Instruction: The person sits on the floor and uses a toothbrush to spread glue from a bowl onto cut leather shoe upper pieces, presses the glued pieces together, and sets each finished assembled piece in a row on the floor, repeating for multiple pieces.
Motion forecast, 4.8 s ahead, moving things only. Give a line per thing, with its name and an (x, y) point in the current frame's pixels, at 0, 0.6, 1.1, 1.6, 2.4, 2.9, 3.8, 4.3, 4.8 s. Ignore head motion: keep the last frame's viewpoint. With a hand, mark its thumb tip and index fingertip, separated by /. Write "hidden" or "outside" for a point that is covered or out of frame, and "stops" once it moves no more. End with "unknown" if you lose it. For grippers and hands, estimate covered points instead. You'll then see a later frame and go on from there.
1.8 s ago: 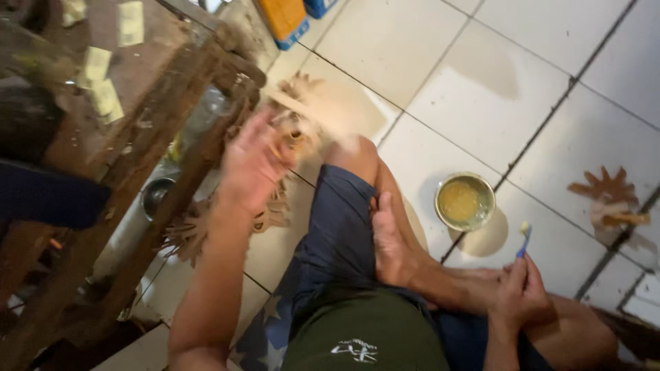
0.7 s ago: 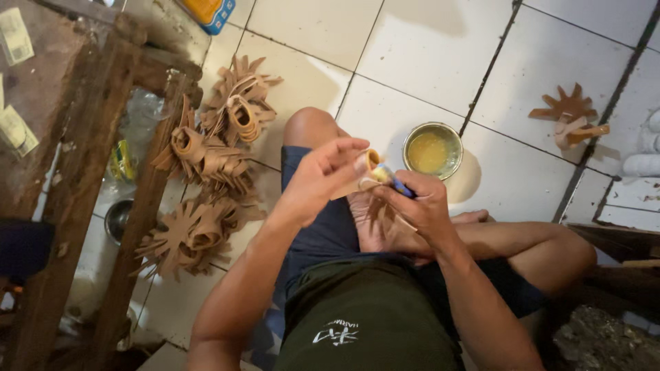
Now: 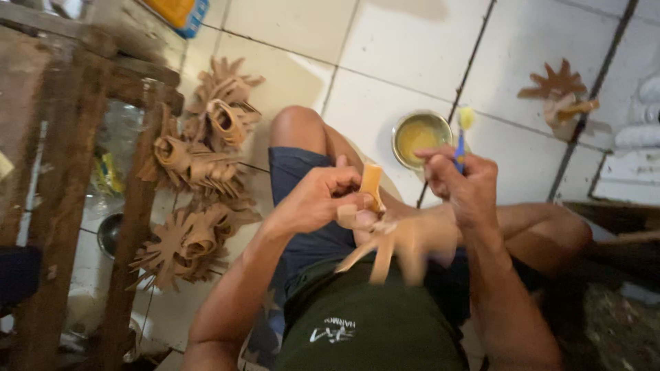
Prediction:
blue toothbrush: (461, 146) (446, 183) (478, 208) (486, 203) (570, 160) (515, 165) (656, 221) outside outside
tan leather shoe upper piece: (387, 227) (391, 245) (424, 262) (442, 236) (478, 222) (423, 197) (551, 274) (592, 278) (592, 265)
left hand: (368, 199)/(372, 198) (388, 210)/(397, 192) (427, 221)/(436, 206) (451, 198)/(442, 198) (479, 179)/(483, 152) (388, 171)/(402, 150) (585, 223)/(590, 208) (602, 242)/(603, 208) (618, 284)/(638, 277)
right hand: (432, 162)/(421, 156) (415, 194)/(408, 189) (442, 200)/(446, 195) (453, 239)/(465, 201) (577, 177)/(586, 156) (525, 179)/(523, 174) outside outside outside/(623, 219)

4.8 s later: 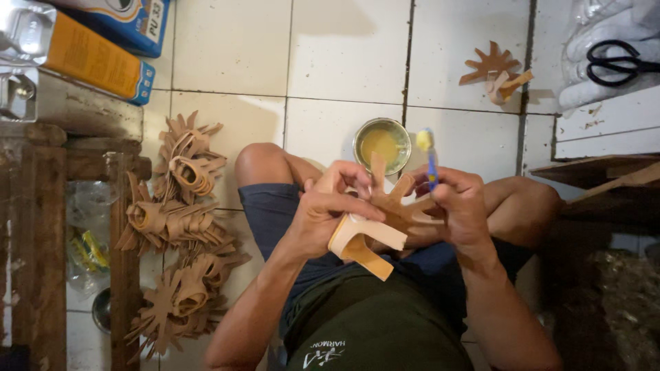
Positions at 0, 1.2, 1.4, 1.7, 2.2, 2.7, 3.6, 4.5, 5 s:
blue toothbrush: (431, 168) (428, 163) (441, 172) (435, 176) (464, 176) (445, 173) (449, 172) (454, 159) (441, 171)
tan leather shoe upper piece: (376, 218) (373, 226) (370, 212) (376, 213) (370, 213) (380, 218) (376, 219) (371, 209) (375, 198)
left hand: (376, 228)/(379, 219) (372, 228)/(389, 212) (370, 234)/(383, 199) (380, 227)/(395, 193) (369, 217)/(382, 198) (381, 216)/(395, 201) (382, 213)/(383, 190) (375, 200)/(385, 177) (374, 179)/(381, 148)
right hand: (434, 186)/(416, 177) (443, 177)/(440, 162) (457, 183)/(451, 166) (454, 188)/(448, 173) (477, 189)/(471, 182) (468, 188)/(464, 174) (456, 189)/(450, 170) (472, 172)/(467, 157) (452, 182)/(447, 165)

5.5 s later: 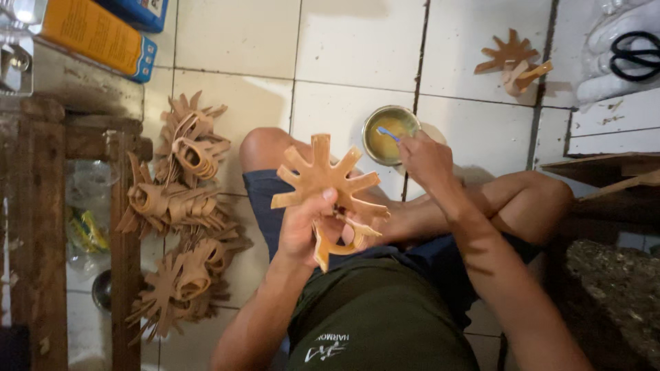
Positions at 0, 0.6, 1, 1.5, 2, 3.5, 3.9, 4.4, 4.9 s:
blue toothbrush: (396, 138) (480, 157) (430, 170) (469, 166) (436, 178) (445, 188) (422, 180) (533, 154) (570, 151)
tan leather shoe upper piece: (328, 198) (344, 182) (339, 186) (336, 167) (345, 163) (334, 166) (340, 177) (373, 123) (440, 63)
left hand: (331, 190)/(344, 159) (348, 164)/(355, 130) (345, 174)/(351, 138) (345, 164)/(361, 156) (352, 155)/(373, 149) (374, 175)/(340, 124) (379, 186)/(368, 179) (375, 119)/(387, 116) (449, 76)/(444, 82)
right hand: (400, 143)/(402, 143) (497, 177)/(492, 160) (440, 187)/(436, 167) (481, 182)/(477, 165) (451, 190)/(451, 172) (467, 194)/(461, 179) (437, 190)/(436, 179) (538, 168)/(541, 161) (576, 163)/(575, 159)

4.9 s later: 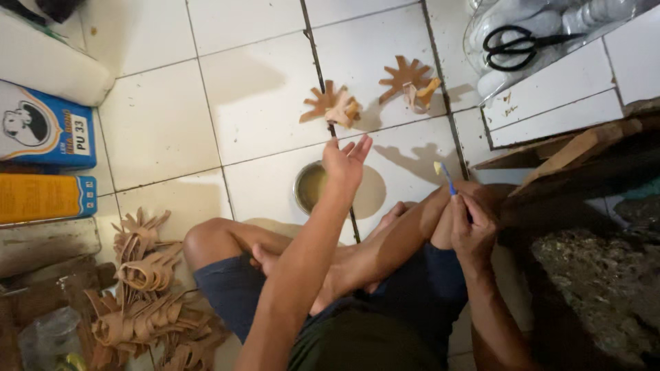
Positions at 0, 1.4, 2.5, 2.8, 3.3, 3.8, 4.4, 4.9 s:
blue toothbrush: (450, 184) (462, 180) (230, 308) (228, 289) (284, 256) (309, 266) (306, 265) (306, 253)
tan leather shoe upper piece: hidden hidden (169, 307) (180, 309) (210, 339) (281, 312) (286, 308) (275, 302)
left hand: (333, 138)/(338, 139) (311, 164)/(309, 157) (145, 333)/(123, 329) (165, 328)/(139, 325) (197, 330)/(180, 317) (260, 316)/(265, 305) (264, 302)/(276, 295) (260, 309)/(258, 290)
right hand: (458, 196)/(459, 190) (468, 193)/(466, 190) (215, 324)/(213, 309) (212, 314)/(212, 301) (270, 271)/(269, 259) (297, 293)/(299, 290) (288, 287)/(290, 285) (291, 277)/(292, 275)

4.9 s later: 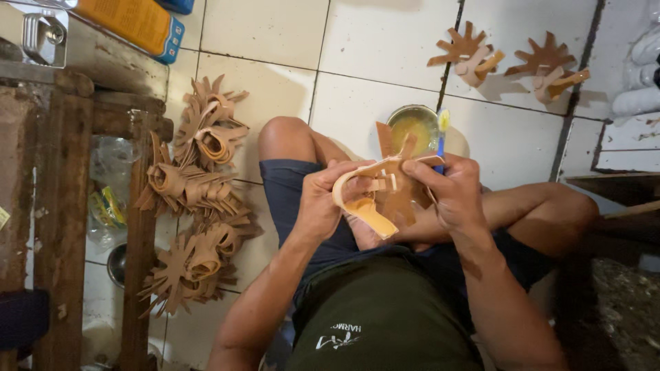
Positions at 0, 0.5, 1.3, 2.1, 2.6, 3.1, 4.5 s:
blue toothbrush: (441, 147) (415, 133) (536, 162) (453, 181) (451, 185) (479, 180) (439, 141)
tan leather shoe upper piece: (382, 185) (336, 171) (396, 210) (416, 227) (393, 211) (389, 210) (352, 176)
left hand: (368, 184)/(370, 165) (323, 167)/(325, 151) (394, 176)/(404, 162) (429, 208)/(424, 196) (394, 168)/(401, 166) (399, 166)/(407, 162) (342, 175)/(345, 156)
right hand: (410, 167)/(409, 166) (423, 141)/(420, 135) (514, 175)/(510, 171) (421, 206)/(434, 195) (469, 207)/(466, 180) (495, 197)/(493, 177) (449, 154)/(448, 150)

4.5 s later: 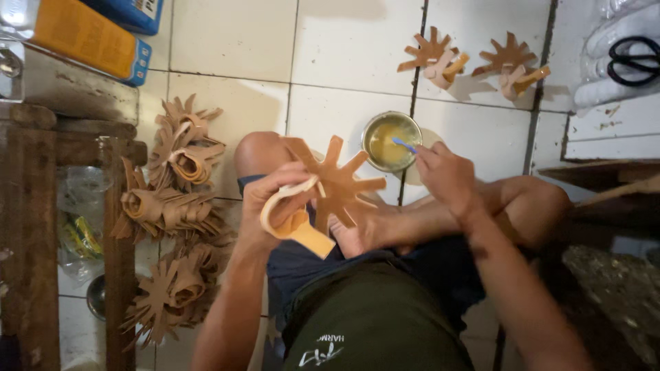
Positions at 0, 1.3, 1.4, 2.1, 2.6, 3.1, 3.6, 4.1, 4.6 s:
blue toothbrush: (410, 148) (434, 190) (450, 167) (437, 205) (441, 204) (477, 178) (452, 189) (428, 187) (427, 186)
tan leather shoe upper piece: (322, 196) (381, 242) (377, 244) (374, 240) (371, 228) (374, 223) (380, 234) (357, 224) (360, 228)
left hand: (311, 195)/(313, 177) (376, 230)/(397, 206) (373, 236)/(392, 208) (375, 262)/(396, 218) (369, 229)/(384, 211) (379, 216)/(390, 203) (381, 247)/(390, 224) (372, 228)/(375, 192) (372, 234)/(380, 197)
right hand: (421, 161)/(420, 156) (455, 201)/(454, 184) (466, 185)/(464, 172) (456, 212)/(455, 195) (459, 215)/(459, 200) (462, 198)/(456, 183) (425, 202)/(429, 199) (443, 204)/(439, 187) (445, 200)/(440, 184)

